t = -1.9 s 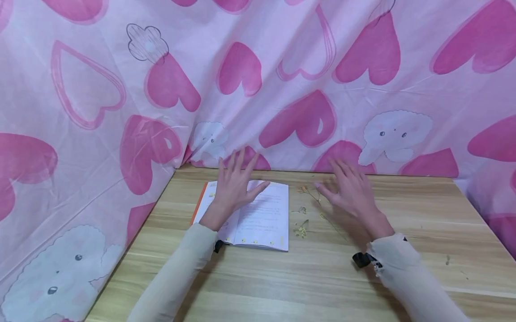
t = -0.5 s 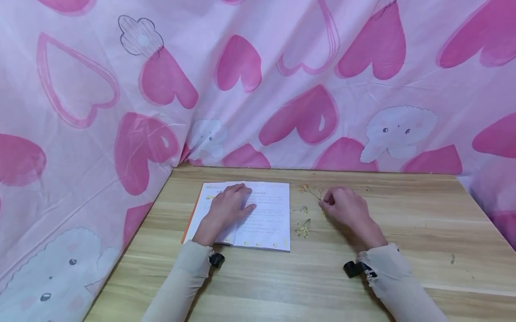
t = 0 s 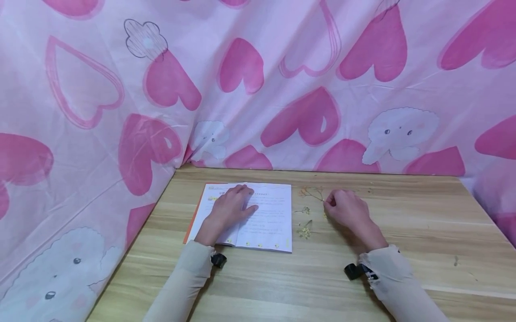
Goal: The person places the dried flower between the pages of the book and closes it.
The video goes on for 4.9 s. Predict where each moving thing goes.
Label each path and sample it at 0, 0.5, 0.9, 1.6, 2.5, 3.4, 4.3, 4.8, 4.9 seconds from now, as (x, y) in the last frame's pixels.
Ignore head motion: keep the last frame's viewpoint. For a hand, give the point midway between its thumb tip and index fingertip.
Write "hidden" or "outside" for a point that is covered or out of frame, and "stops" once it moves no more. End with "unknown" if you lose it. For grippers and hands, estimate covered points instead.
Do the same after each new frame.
orange dried flower sprig: (311, 194) (308, 192) (295, 193) (266, 201) (265, 208) stops
left hand: (255, 201) (254, 202) (254, 204) (253, 206) (254, 207) (260, 202) (290, 233) stops
right hand: (330, 207) (327, 205) (315, 205) (286, 213) (283, 216) (287, 203) (288, 204) (293, 199) (294, 198)

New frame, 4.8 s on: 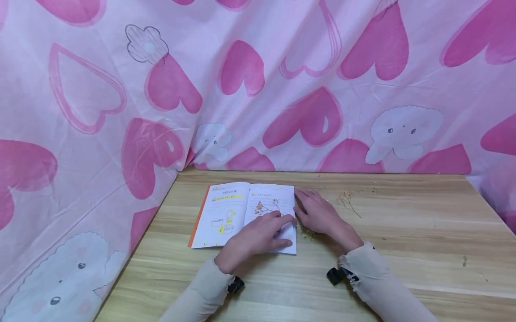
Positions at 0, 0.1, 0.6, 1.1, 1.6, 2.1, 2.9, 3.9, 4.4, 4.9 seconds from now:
left hand: (295, 236) (295, 234) (288, 224) (283, 214) (270, 200) (251, 190) (213, 183) (208, 207) (230, 200) (250, 208)

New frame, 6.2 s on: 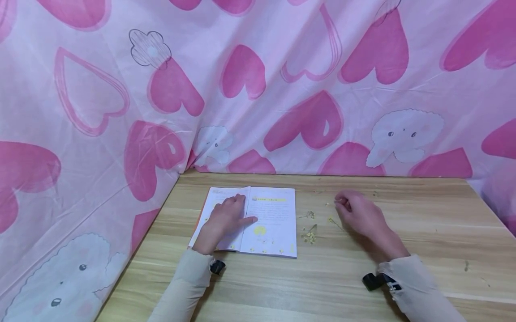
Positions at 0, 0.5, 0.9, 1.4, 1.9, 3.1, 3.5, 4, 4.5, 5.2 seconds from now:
branched orange dried flower sprig: (348, 205) (348, 205) (348, 205) (343, 206) (331, 198) (274, 201) (270, 205) stops
left hand: (249, 214) (250, 214) (250, 215) (250, 212) (250, 210) (250, 211) (250, 211) (250, 211) (250, 210) (287, 232)
right hand: (339, 204) (356, 216) (362, 221) (361, 220) (350, 215) (289, 216) (285, 218) (286, 210) (290, 202) (291, 202)

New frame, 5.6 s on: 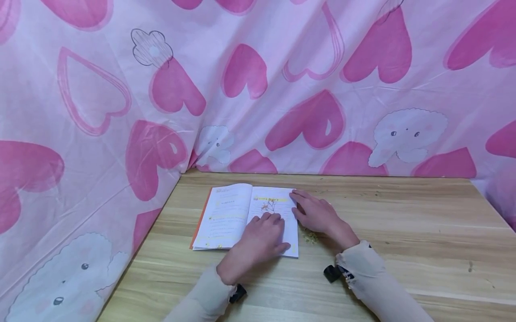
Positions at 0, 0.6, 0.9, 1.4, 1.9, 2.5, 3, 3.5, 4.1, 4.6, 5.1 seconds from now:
left hand: (288, 236) (296, 247) (296, 239) (294, 236) (285, 218) (271, 201) (256, 189) (237, 184) (217, 188) (214, 201) (219, 209)

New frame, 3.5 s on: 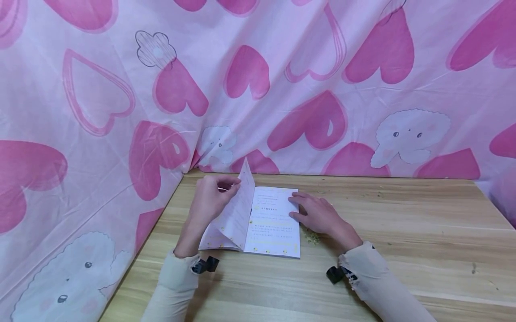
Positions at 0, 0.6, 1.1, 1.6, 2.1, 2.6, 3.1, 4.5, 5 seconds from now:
left hand: (239, 184) (219, 188) (216, 201) (221, 209) (245, 204) (253, 207) stops

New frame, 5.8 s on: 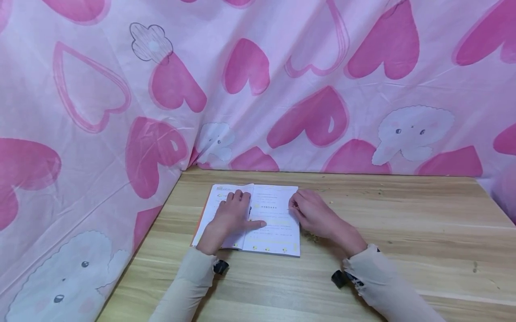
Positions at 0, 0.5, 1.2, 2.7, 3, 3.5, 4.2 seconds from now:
small green dried flower sprig: (289, 210) (273, 209) (270, 208) (277, 209) (277, 209) (277, 209) hidden
left hand: (257, 212) (257, 213) (257, 213) (277, 224) (296, 241) (300, 233) (287, 223)
right hand: (292, 210) (275, 209) (271, 206) (296, 199) (296, 200) (296, 200) (299, 196)

